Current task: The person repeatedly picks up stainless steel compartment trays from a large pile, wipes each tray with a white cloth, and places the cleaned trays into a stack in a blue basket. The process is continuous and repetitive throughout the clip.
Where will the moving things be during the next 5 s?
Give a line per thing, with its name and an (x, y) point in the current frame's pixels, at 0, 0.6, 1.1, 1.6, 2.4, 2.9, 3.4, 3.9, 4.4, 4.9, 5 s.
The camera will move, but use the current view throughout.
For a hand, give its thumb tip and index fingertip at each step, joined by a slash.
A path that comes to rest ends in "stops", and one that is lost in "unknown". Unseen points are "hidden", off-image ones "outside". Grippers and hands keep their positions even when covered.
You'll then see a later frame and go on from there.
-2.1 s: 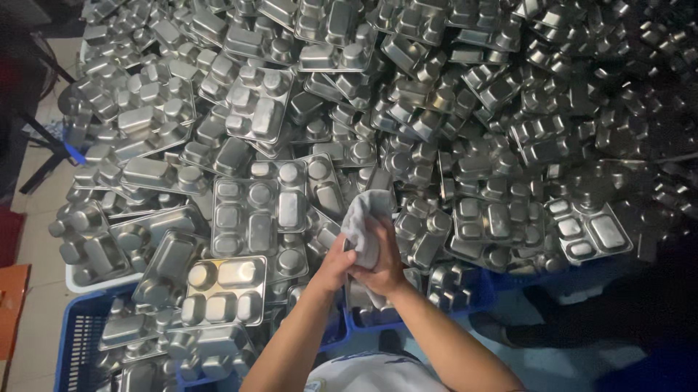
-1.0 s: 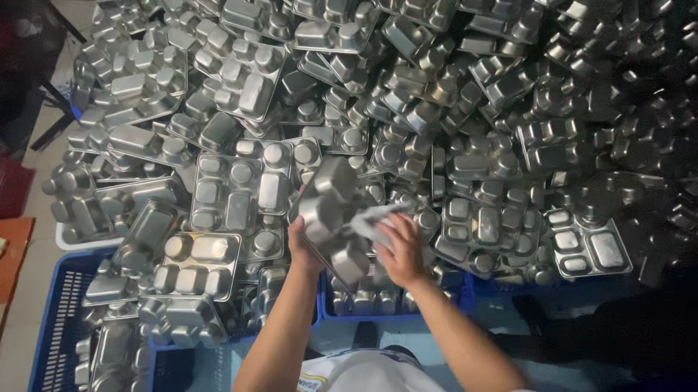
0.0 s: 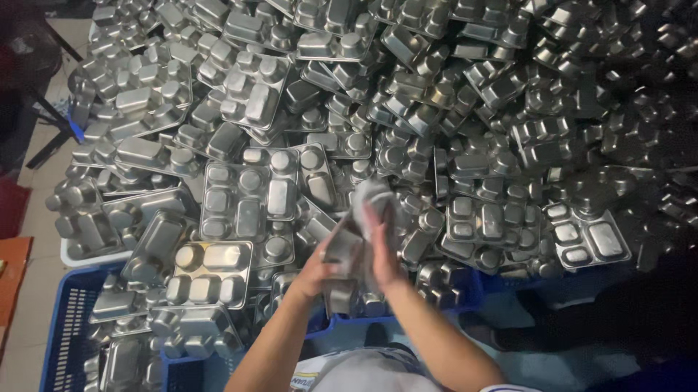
white cloth: (373, 212) (403, 226) (417, 203) (352, 218) (260, 256) (245, 297) (314, 280) (335, 257) (269, 265) (277, 355) (283, 357)
steel compartment tray: (347, 253) (326, 237) (375, 258) (323, 263) (255, 292) (209, 286) (216, 272) (271, 270) (265, 256) (274, 257) (278, 255)
left hand: (334, 272)/(345, 225) (257, 256)/(291, 224) (284, 252)/(286, 251) (275, 254)/(289, 237) (172, 317)/(200, 289) (146, 322)/(159, 297) (125, 345)/(146, 301) (199, 331)/(217, 292) (239, 293)/(243, 271) (252, 297)/(256, 279) (260, 296)/(264, 282)
right hand: (397, 215)/(382, 196) (380, 205)/(374, 198) (419, 244)/(411, 243) (359, 236)/(348, 215) (277, 241)/(257, 221) (233, 385)/(217, 324) (324, 264)/(321, 258) (330, 244)/(335, 225) (277, 332)/(262, 312) (262, 309)/(251, 304) (268, 318)/(255, 317)

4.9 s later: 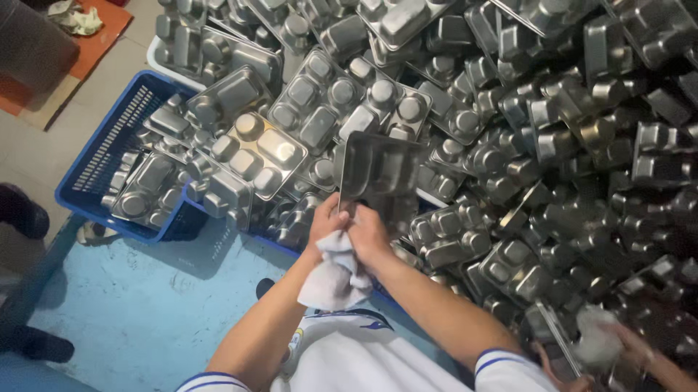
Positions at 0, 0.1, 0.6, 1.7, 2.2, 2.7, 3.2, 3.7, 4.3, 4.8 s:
white cloth: (335, 272) (339, 277) (497, 193) (292, 263) (115, 337) (51, 331) outside (9, 284) outside (143, 313)
steel compartment tray: (380, 183) (384, 184) (361, 186) (140, 311) outside outside outside outside outside hidden
left hand: (345, 210)/(353, 193) (350, 213)/(357, 200) (277, 196)/(310, 189) (206, 322)/(203, 297) outside outside outside outside outside (125, 312)/(135, 298)
right hand: (345, 225)/(338, 213) (344, 236)/(335, 227) (526, 187)/(526, 164) (273, 244)/(277, 229) (87, 385)/(85, 360) outside outside outside outside (160, 323)/(172, 309)

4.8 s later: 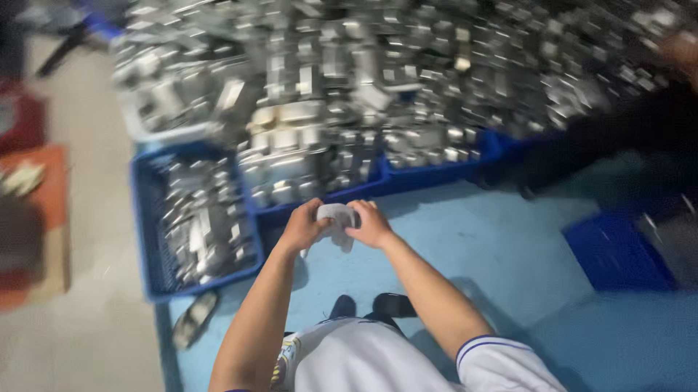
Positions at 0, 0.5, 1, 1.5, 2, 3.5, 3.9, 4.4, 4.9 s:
white cloth: (337, 223) (450, 200) (504, 135) (504, 113) (494, 120) (549, 94) (581, 43) (552, 118) (508, 108)
steel compartment tray: hidden (469, 90) (469, 90) (457, 98) (462, 110) (488, 71) (543, 104) (537, 84) (497, 92)
left hand: (329, 223)/(325, 214) (455, 183)/(450, 179) (488, 132)/(487, 130) (477, 101)/(468, 101) (452, 107)/(432, 107) (513, 52)/(497, 44) (585, 81)/(559, 68) (585, 81)/(550, 53) (523, 80)/(505, 60)
right hand: (351, 227)/(351, 210) (474, 193)/(463, 196) (516, 136)/(506, 135) (505, 113)/(500, 114) (489, 112)/(483, 116) (573, 85)/(551, 89) (591, 72)/(589, 54) (541, 140)/(544, 114) (503, 123)/(506, 96)

